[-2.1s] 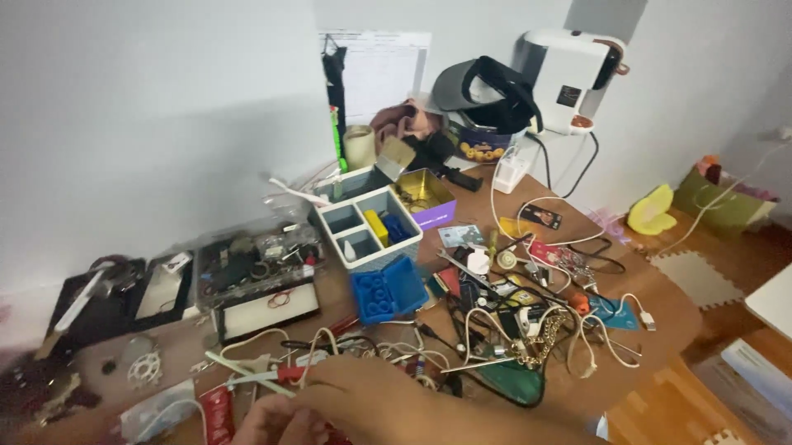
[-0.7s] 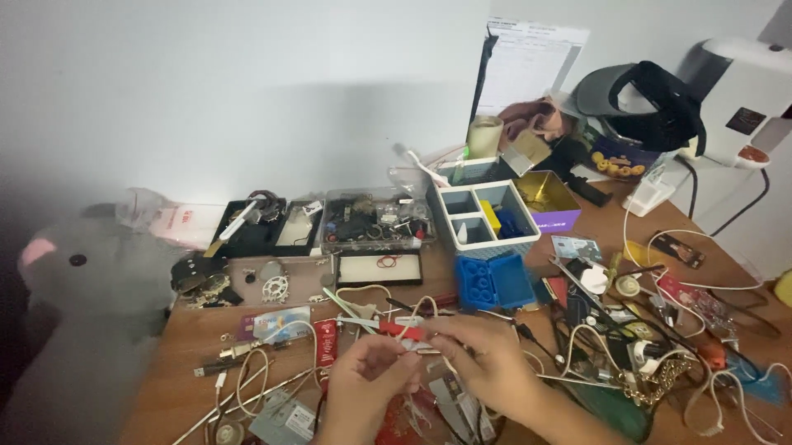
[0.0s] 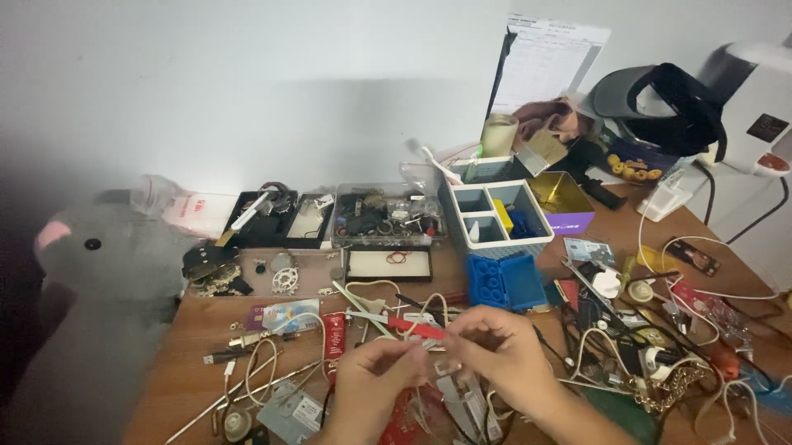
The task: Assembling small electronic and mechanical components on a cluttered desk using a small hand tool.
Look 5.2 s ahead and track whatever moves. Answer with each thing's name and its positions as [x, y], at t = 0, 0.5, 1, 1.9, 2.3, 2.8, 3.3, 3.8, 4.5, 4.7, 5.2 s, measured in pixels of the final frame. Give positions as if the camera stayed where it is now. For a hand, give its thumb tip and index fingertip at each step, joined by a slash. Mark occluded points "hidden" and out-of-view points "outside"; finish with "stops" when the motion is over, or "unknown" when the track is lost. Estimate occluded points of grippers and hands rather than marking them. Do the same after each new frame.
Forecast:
left hand: [424, 352]/[424, 344] [419, 350]/[417, 347] [429, 360]/[418, 359] [431, 358]/[422, 359] [438, 368]/[431, 350] [433, 368]/[434, 341] [437, 367]/[437, 341] [437, 365]/[440, 347] [437, 365]/[438, 358] stops
right hand: [447, 341]/[448, 335] [442, 350]/[437, 348] [440, 354]/[441, 359] [450, 338]/[446, 331] [461, 342]/[433, 353] [459, 352]/[430, 359] [449, 353]/[435, 360] [449, 347]/[437, 357] [468, 331]/[460, 334] [477, 323]/[469, 325] [455, 344]/[445, 353]

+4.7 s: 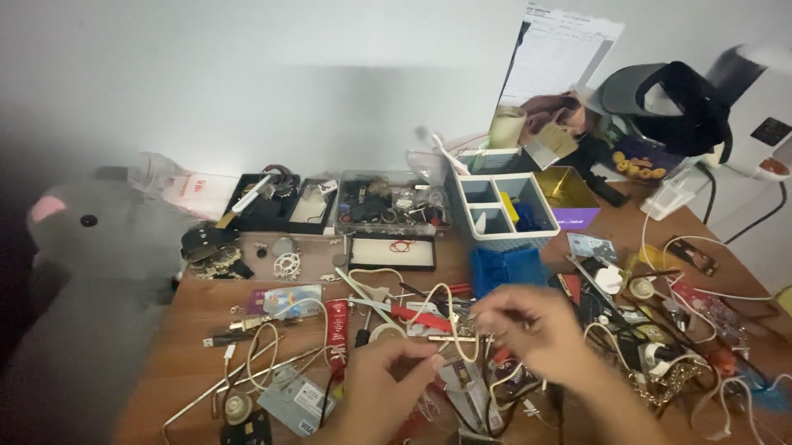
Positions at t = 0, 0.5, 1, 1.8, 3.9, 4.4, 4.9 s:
thin silver metal bolt: hidden hidden hidden hidden [726, 321] [719, 303] [606, 293]
left hand: [436, 359]/[437, 352] [439, 361]/[439, 350] [435, 358]/[436, 352] [429, 346]/[434, 333] unknown
right hand: [481, 318]/[473, 320] [459, 339]/[448, 348] [448, 350]/[437, 346] [486, 424]/[484, 442] [736, 331]/[725, 317] [721, 326]/[718, 317] [701, 280]/[695, 274]

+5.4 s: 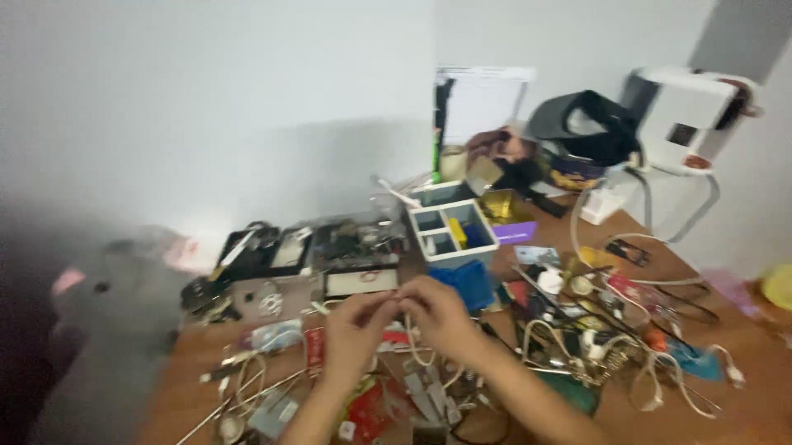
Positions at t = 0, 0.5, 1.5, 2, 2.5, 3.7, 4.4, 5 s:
left hand: [394, 307]/[395, 298] [398, 314]/[393, 316] [390, 315]/[389, 319] [398, 323]/[394, 301] [393, 321]/[393, 299] stops
right hand: [401, 301]/[397, 303] [404, 309]/[401, 306] [403, 314]/[397, 317] [407, 311]/[400, 311] [411, 307]/[406, 307] [419, 304]/[412, 302] [413, 310]/[406, 310] [420, 303]/[413, 302]

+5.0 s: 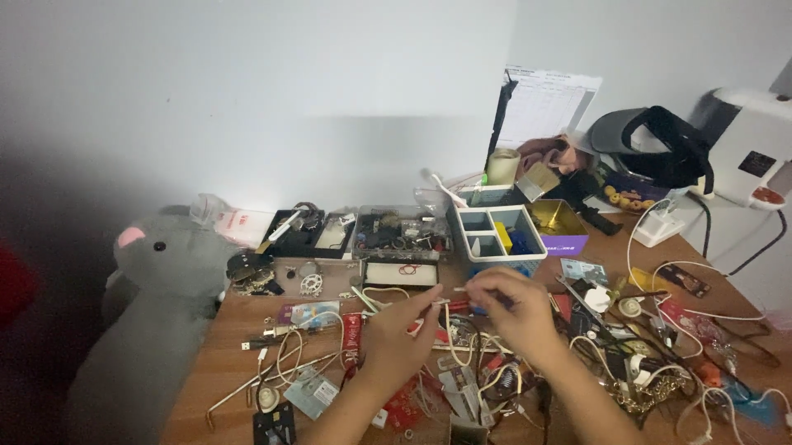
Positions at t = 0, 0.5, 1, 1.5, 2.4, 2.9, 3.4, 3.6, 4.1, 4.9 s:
thin silver metal bolt: [453, 293] [447, 299] [449, 301] [446, 304] [447, 304] [450, 298] [450, 299] [449, 306] stops
right hand: [469, 297]/[462, 294] [462, 302]/[453, 301] [465, 302]/[457, 302] [462, 304]/[454, 307] [464, 303]/[456, 305] [467, 298]/[463, 300] [467, 300]/[462, 302] [460, 307]/[453, 308] stops

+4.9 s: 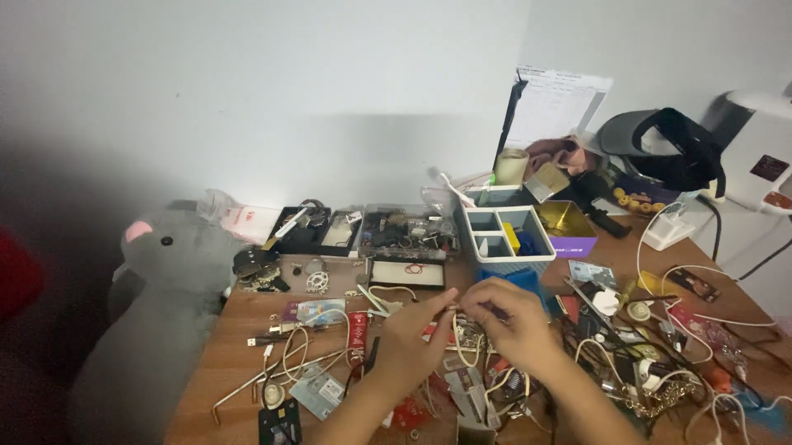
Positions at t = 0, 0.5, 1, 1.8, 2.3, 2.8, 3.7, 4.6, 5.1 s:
right hand: [473, 307]/[464, 312] [473, 303]/[466, 308] [471, 304]/[463, 304] [480, 298]/[473, 298] stops

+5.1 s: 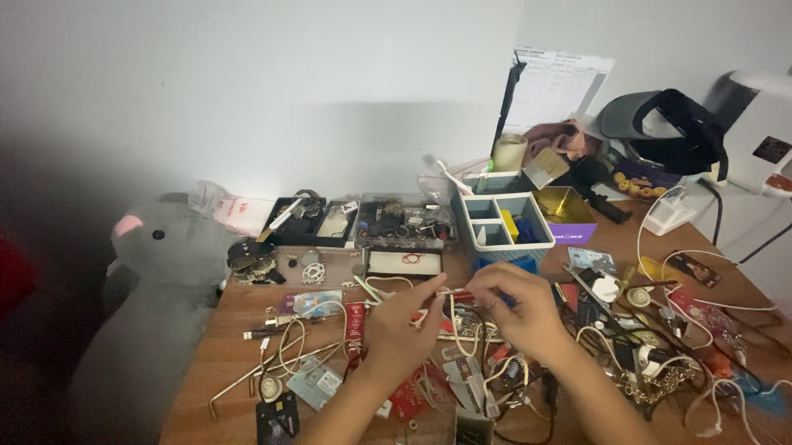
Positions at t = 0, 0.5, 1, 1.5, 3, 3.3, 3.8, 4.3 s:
thin silver metal bolt: [453, 290] [454, 292] [452, 295] [453, 293] [452, 300] [450, 299] [481, 404] hidden
left hand: [441, 301]/[444, 275] [443, 303]/[445, 276] [444, 304]/[447, 279] [445, 307]/[448, 280] [444, 306]/[444, 279] [443, 305]/[438, 273] [427, 292]/[433, 271] [425, 290]/[437, 276]
right hand: [478, 290]/[468, 293] [473, 292]/[464, 295] [472, 295]/[462, 298] [474, 292]/[464, 295] [450, 310]/[451, 302] [454, 304]/[450, 296] [470, 398]/[478, 396] outside/[472, 427]

